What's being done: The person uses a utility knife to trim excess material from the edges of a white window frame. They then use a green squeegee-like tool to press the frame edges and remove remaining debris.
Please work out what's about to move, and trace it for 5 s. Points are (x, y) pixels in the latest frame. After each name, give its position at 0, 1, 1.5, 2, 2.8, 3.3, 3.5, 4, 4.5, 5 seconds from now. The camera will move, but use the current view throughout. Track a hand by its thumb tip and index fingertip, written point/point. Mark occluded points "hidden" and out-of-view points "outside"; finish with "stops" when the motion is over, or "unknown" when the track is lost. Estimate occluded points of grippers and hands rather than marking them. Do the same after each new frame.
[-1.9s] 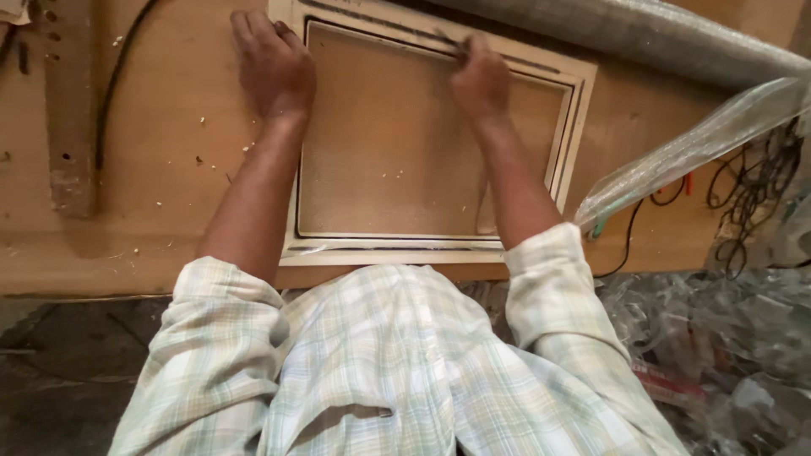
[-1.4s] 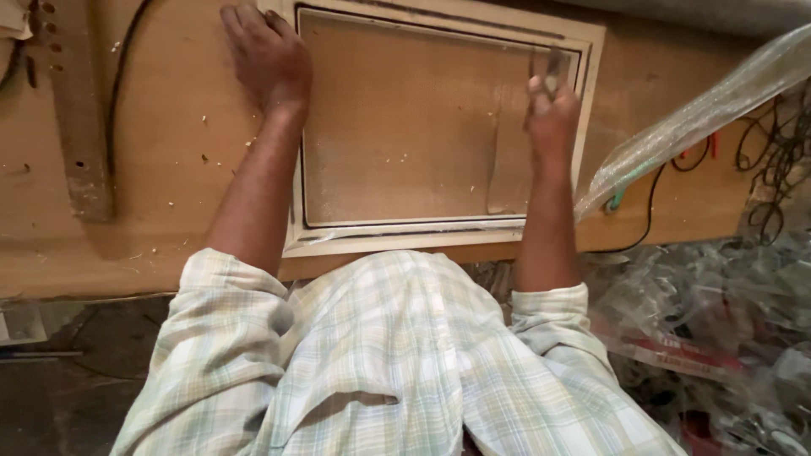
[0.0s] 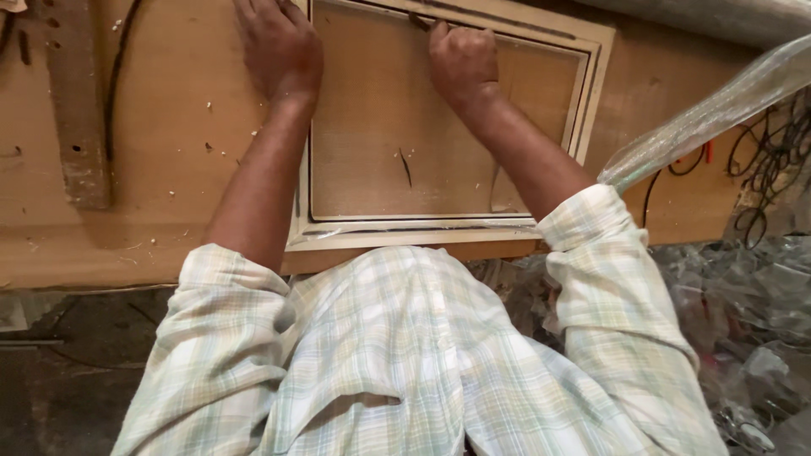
utility knife: (423, 23) (454, 30) (429, 28) (485, 47) (481, 188) (478, 179) (467, 174) (466, 177) (475, 183) (475, 181)
right hand: (446, 44)/(448, 43) (475, 49)/(476, 39) (452, 49)/(453, 39) (499, 67)/(503, 63) (478, 186)/(478, 186) (475, 185)/(483, 181) (465, 182)/(471, 180) (466, 183)/(471, 181) (476, 189)/(482, 186) (470, 187)/(473, 187)

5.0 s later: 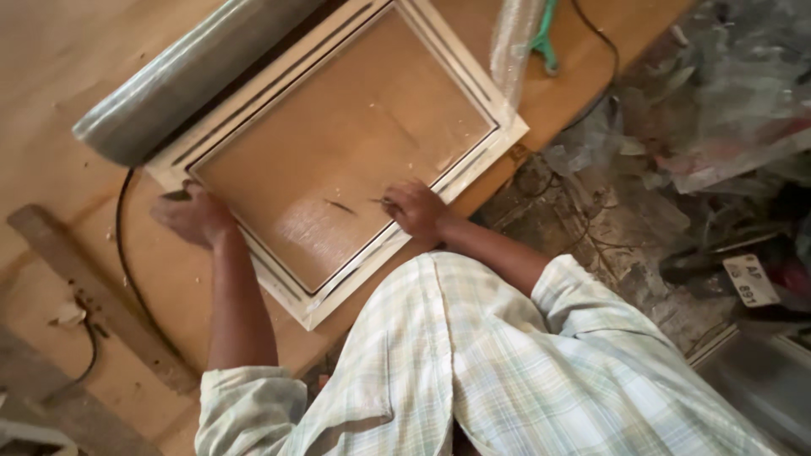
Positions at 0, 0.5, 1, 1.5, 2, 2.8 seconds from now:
utility knife: (384, 201) (307, 156) (246, 122) (266, 111) (295, 92) (272, 98)
small dark block: (176, 195) (159, 197) (159, 198) (161, 199) stops
left hand: (188, 187)/(180, 198) (167, 182)/(164, 197) stops
right hand: (384, 209)/(388, 205) (317, 159)/(318, 152) (270, 116)/(275, 114) (291, 105)/(292, 100) (315, 93)/(316, 88) (299, 95)/(302, 89)

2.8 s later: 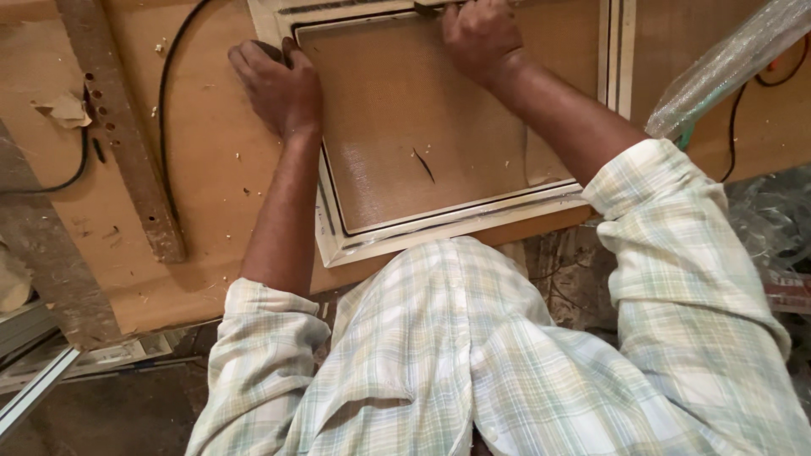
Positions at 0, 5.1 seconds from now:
utility knife: (430, 9) (463, 23)
right hand: (459, 24)/(465, 19) (494, 44)/(505, 48)

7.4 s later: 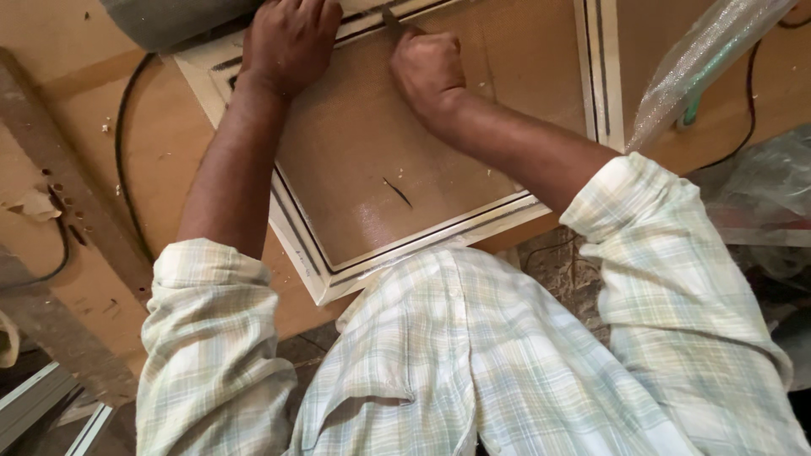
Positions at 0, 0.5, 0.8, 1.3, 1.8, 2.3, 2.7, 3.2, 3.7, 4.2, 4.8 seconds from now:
utility knife: (394, 24) (429, 19) (428, 20) outside outside outside outside outside outside outside outside
right hand: (422, 58)/(426, 53) (462, 46)/(467, 38) (464, 40)/(470, 29) (495, 28)/(501, 15) (545, 18)/(551, 6) (550, 8)/outside outside outside outside outside outside

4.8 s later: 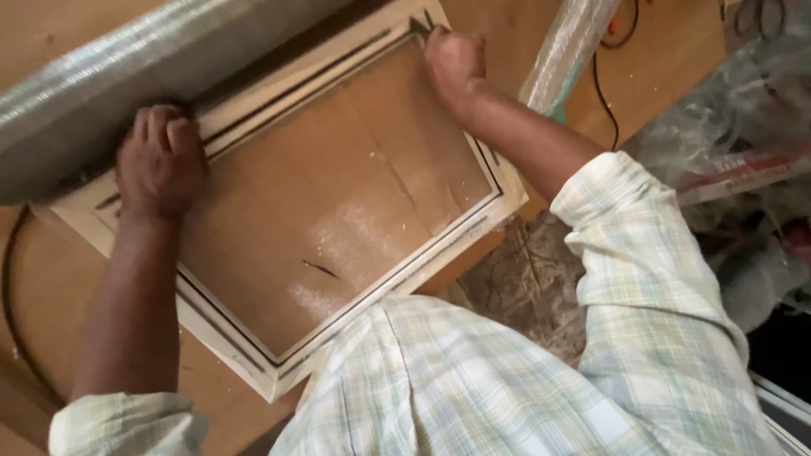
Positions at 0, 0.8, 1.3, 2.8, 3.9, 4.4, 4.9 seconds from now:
utility knife: (421, 29) (432, 32) (509, 40) (223, 305) hidden hidden (44, 280)
small dark block: hidden hidden hidden (63, 316) (51, 334) (59, 333) (55, 342)
left hand: (184, 125)/(182, 134) (185, 128)/(182, 135) (177, 132)/(175, 134) (66, 300)/(67, 305) (49, 323)/(57, 331) (55, 320)/(62, 332) (56, 330)/(61, 342)
right hand: (452, 53)/(453, 38) (458, 49)/(462, 32) (505, 60)/(509, 67) (227, 311)/(233, 295) unknown

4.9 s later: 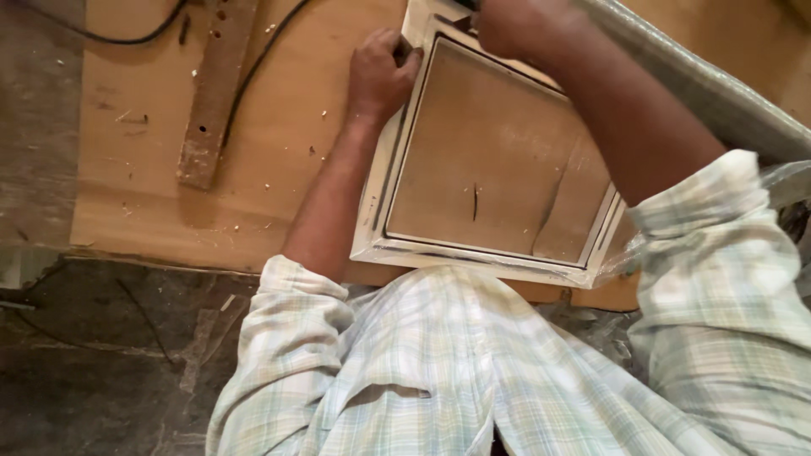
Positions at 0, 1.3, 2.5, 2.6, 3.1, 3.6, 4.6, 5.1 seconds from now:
utility knife: (466, 22) (459, 19) (439, 14) (448, 21) (487, 52) (523, 81) (507, 208) (521, 218)
small dark block: (402, 52) (403, 57) (400, 54) (401, 49) (405, 38) (414, 40) hidden hidden
left hand: (418, 49)/(402, 56) (415, 53)/(401, 61) (408, 50)/(400, 54) (410, 49)/(400, 53) (415, 42)/(404, 46) (431, 39)/(419, 43) (498, 45)/(510, 33) (466, 32)/(461, 14)
right hand: (472, 27)/(475, 10) (474, 25)/(480, 8) (451, 14)/(464, 12) (449, 11)/(461, 11) (482, 4)/(486, 7) (539, 88)/(514, 100) (509, 215)/(511, 211) (521, 224)/(522, 221)

